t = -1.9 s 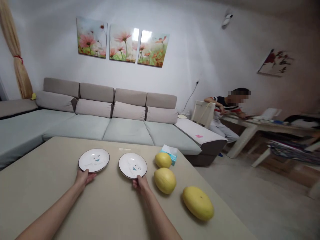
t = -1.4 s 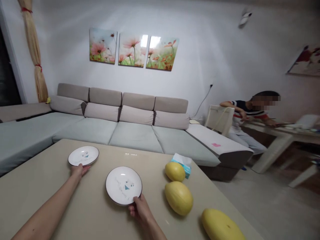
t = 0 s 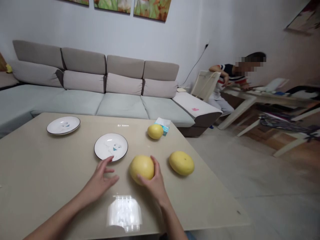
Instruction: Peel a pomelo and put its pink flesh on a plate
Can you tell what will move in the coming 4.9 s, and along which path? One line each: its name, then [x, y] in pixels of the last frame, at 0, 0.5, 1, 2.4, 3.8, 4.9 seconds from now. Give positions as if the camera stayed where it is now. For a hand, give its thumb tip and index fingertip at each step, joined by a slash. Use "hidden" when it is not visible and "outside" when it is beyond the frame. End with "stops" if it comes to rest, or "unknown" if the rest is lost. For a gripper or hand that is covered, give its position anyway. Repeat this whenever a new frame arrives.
yellow pomelo: [142, 170] [108, 201] [108, 204] [105, 206] stops
left hand: [116, 173]/[114, 158] [105, 194]/[103, 177] [107, 211]/[103, 180] [103, 209]/[97, 186] stops
right hand: [139, 174]/[150, 157] [113, 208]/[121, 181] [112, 211]/[114, 185] [118, 212]/[114, 197] [117, 216]/[117, 203] [121, 207]/[118, 195]

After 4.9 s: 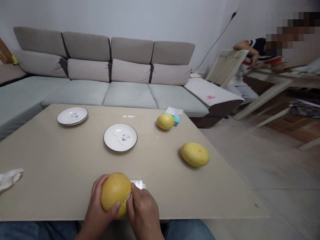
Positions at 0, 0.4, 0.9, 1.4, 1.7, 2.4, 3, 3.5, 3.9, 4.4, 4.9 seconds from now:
yellow pomelo: [117, 194] [115, 195] [113, 196] [115, 197] [113, 196] [112, 201] [111, 200] [110, 201] [107, 193] stops
left hand: [116, 197]/[108, 177] [115, 198]/[107, 178] [112, 199]/[105, 178] [115, 198]/[114, 176] [112, 196]/[114, 176] [110, 207]/[112, 184] [108, 209]/[111, 187] [107, 209]/[111, 187] [103, 191]/[108, 173] [109, 189]/[105, 168] [108, 190]/[105, 172]
right hand: [134, 195]/[130, 184] [135, 195]/[129, 189] [134, 193]/[129, 197] [131, 197]/[125, 195] [130, 197]/[125, 192] [129, 199]/[123, 201] [130, 197]/[123, 198] [131, 194]/[122, 194] [127, 194]/[121, 205] [122, 193]/[118, 183] [120, 193]/[115, 191]

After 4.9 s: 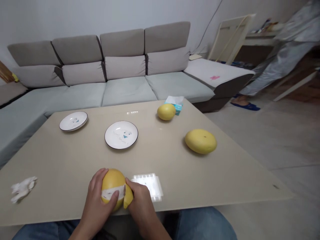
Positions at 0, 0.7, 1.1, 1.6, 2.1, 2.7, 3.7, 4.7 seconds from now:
yellow pomelo: [113, 189] [105, 194] [103, 195] [106, 197] [103, 195] [103, 196] [109, 190] [110, 191]
strip of pomelo peel: hidden hidden hidden [118, 211] [126, 204] [143, 193] [166, 155] [169, 159]
left hand: [113, 187]/[107, 171] [104, 191]/[99, 173] [102, 196]/[94, 178] [105, 197]/[98, 178] [100, 193]/[95, 175] [99, 194]/[96, 175] [109, 178]/[105, 168] [103, 179]/[109, 168]
right hand: [124, 190]/[119, 188] [117, 199]/[116, 183] [115, 198]/[117, 181] [120, 198]/[116, 186] [123, 187]/[118, 191] [131, 178]/[127, 184] [165, 161]/[167, 172] [125, 199]/[126, 190]

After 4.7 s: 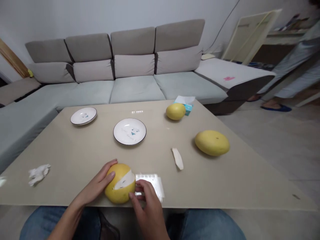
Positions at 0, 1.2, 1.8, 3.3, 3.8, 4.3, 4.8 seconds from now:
yellow pomelo: [120, 183] [130, 188] [129, 186] [124, 186] [123, 187] [123, 188] [120, 186]
left hand: [114, 171]/[119, 162] [131, 185]/[131, 169] [129, 179]/[130, 166] [125, 189]/[126, 169] [123, 192]/[124, 170] [122, 194]/[123, 172] [118, 191]/[119, 169]
right hand: [134, 192]/[135, 184] [140, 198]/[140, 196] [144, 194]/[141, 181] [143, 191]/[139, 195] [142, 190]/[138, 195] [142, 188]/[135, 188] [139, 185]/[134, 183]

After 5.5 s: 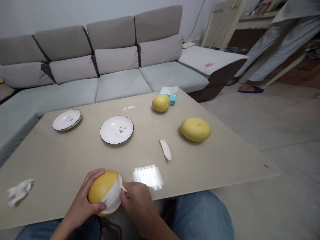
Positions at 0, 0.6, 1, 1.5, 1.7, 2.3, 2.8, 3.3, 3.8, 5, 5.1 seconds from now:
strip of pomelo peel: hidden hidden hidden hidden hidden hidden hidden hidden [121, 175] [161, 146] [164, 142]
left hand: [106, 199]/[104, 173] [105, 199]/[106, 174] [105, 201]/[106, 174] [104, 202]/[107, 175] [103, 202]/[108, 175] [104, 202]/[107, 175] [103, 204]/[105, 174] [99, 205]/[104, 174] [94, 202]/[107, 171] [99, 191]/[106, 167] [102, 188]/[106, 166]
right hand: [125, 190]/[123, 193] [125, 185]/[124, 189] [125, 182]/[123, 186] [123, 179]/[118, 183] [123, 179]/[117, 180] [121, 179]/[114, 180] [121, 177]/[114, 176] [120, 179]/[118, 182] [122, 177]/[123, 181] [164, 151]/[158, 143] [166, 146]/[161, 140]

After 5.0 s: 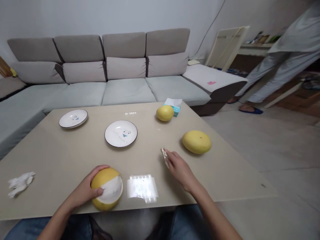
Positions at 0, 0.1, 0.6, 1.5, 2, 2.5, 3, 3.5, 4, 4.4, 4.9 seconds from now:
yellow pomelo: [107, 188] [108, 188] [109, 185] [109, 184] [116, 185] [118, 188] [119, 188] [120, 188] [118, 186] [118, 185] [115, 181]
strip of pomelo peel: [164, 154] [166, 150] [166, 150] [172, 158] stops
left hand: [103, 190]/[109, 168] [106, 187]/[109, 167] [109, 179]/[109, 165] [100, 169]/[108, 164] [113, 181]/[112, 163] [120, 196]/[121, 173] [120, 193]/[121, 172] [121, 195]/[123, 173] [119, 191]/[121, 171] [118, 188]/[121, 169] [115, 179]/[118, 161]
right hand: [167, 158]/[160, 151] [168, 154]/[163, 148] [168, 151]/[168, 148] [121, 190]/[123, 198] [127, 188]/[130, 180] [129, 196]/[130, 180] [128, 196]/[129, 181] [137, 190]/[131, 189] [126, 197]/[129, 179] [128, 192]/[126, 183] [129, 187]/[120, 186]

